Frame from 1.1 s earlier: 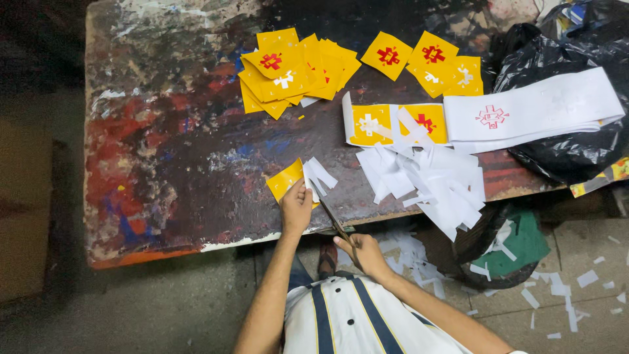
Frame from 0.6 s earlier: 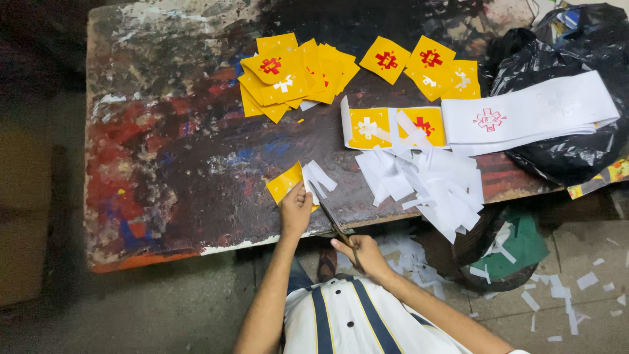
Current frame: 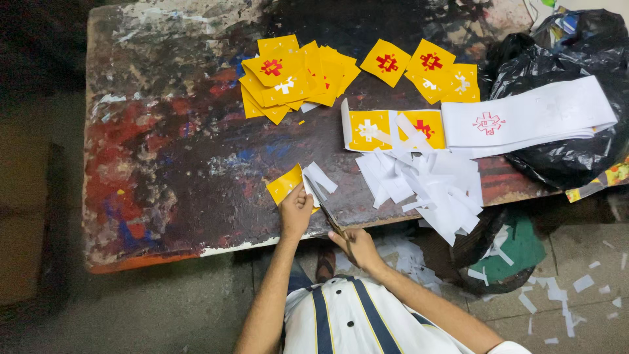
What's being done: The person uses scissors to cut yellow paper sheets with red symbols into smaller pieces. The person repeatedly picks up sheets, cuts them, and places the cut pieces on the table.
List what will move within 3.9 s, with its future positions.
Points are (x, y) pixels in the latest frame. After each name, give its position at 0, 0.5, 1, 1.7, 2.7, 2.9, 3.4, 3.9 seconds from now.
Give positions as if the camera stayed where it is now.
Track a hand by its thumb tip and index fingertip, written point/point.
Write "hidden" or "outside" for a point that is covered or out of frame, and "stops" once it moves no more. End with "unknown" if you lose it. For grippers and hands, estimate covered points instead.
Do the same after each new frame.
metal scissors with brass handles: (333, 222) (329, 216) (357, 210) (369, 187) (374, 199) stops
yellow square sheet with white symbol and white back: (290, 189) (289, 189) (288, 194) (246, 176) (292, 92) stops
left hand: (310, 196)/(306, 181) (311, 196)/(305, 181) (292, 197)/(292, 187) (241, 186)/(242, 182) (300, 159)/(289, 138) (283, 206)/(268, 188) (281, 212)/(266, 196) (272, 204)/(268, 191)
right hand: (331, 234)/(348, 250) (328, 225)/(345, 245) (356, 222)/(367, 240) (369, 208)/(381, 207) (388, 229)/(391, 217) (391, 230)/(391, 220) (376, 234)/(376, 225) (413, 227)/(407, 215)

